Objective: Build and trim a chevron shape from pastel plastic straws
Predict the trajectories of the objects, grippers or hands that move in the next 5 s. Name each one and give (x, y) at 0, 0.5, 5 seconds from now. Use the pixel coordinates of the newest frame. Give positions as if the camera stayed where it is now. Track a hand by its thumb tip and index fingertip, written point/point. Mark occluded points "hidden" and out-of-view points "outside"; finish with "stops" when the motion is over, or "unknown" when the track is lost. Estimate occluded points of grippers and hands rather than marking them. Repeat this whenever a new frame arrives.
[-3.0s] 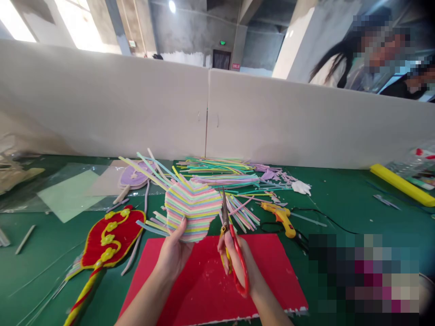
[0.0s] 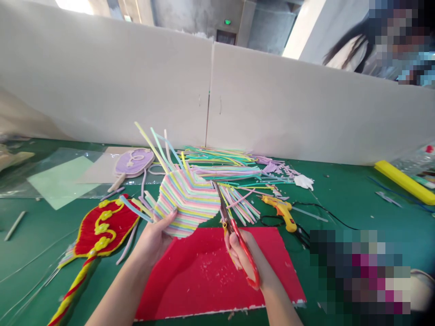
pastel striped chevron piece: (188, 203) (188, 203) (201, 218)
left hand: (179, 211)/(177, 195) (179, 212)/(175, 194) (187, 223)/(191, 204)

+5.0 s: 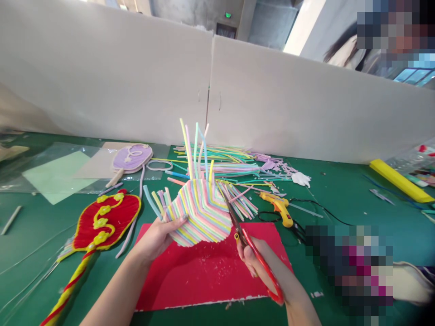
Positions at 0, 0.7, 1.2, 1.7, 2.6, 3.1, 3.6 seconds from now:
pastel striped chevron piece: (200, 213) (202, 214) (201, 214) (209, 235) (204, 208) (187, 202) (186, 202)
red-handled scissors: hidden hidden (244, 235) (250, 222) (239, 212) (234, 233) (227, 236)
left hand: (187, 218)/(190, 200) (188, 220)/(192, 201) (189, 219)/(192, 200) (196, 235)/(203, 222) (205, 217)/(205, 206) (192, 212)/(185, 197) (191, 211)/(182, 196)

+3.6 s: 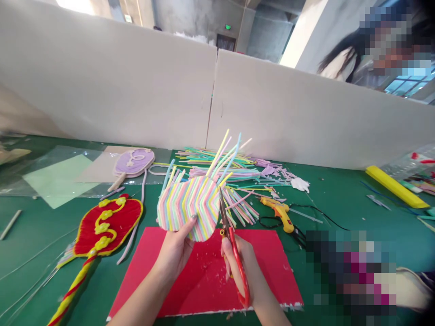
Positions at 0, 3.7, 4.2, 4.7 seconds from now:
pastel striped chevron piece: (190, 206) (201, 215) (200, 215) (203, 217)
red-handled scissors: (230, 241) hidden hidden (244, 244)
left hand: (195, 216)/(186, 200) (207, 221)/(198, 206) (206, 221)/(197, 205) (207, 223)/(200, 208)

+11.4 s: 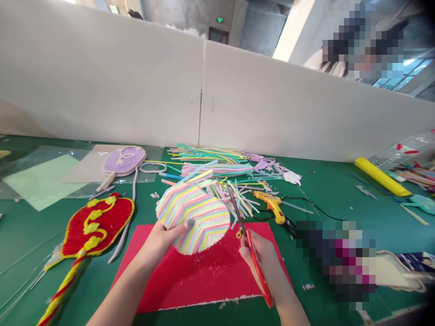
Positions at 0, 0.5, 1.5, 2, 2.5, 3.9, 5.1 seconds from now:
pastel striped chevron piece: (194, 217) (195, 218) (196, 218) (204, 226) (198, 202) (210, 220) (205, 218)
red-handled scissors: (247, 239) (244, 241) (249, 238) (248, 225) (245, 224) (249, 231) (253, 236)
left hand: (193, 221)/(191, 204) (194, 220)/(192, 205) (195, 221)/(193, 206) (199, 223)/(203, 219) (190, 188)/(193, 186) (200, 204)/(203, 202) (199, 207)/(199, 207)
right hand: (239, 244)/(242, 251) (236, 247)/(242, 253) (237, 241)/(243, 254) (239, 223)/(237, 232) (243, 227)/(241, 238) (241, 229)/(236, 235) (246, 239)/(251, 253)

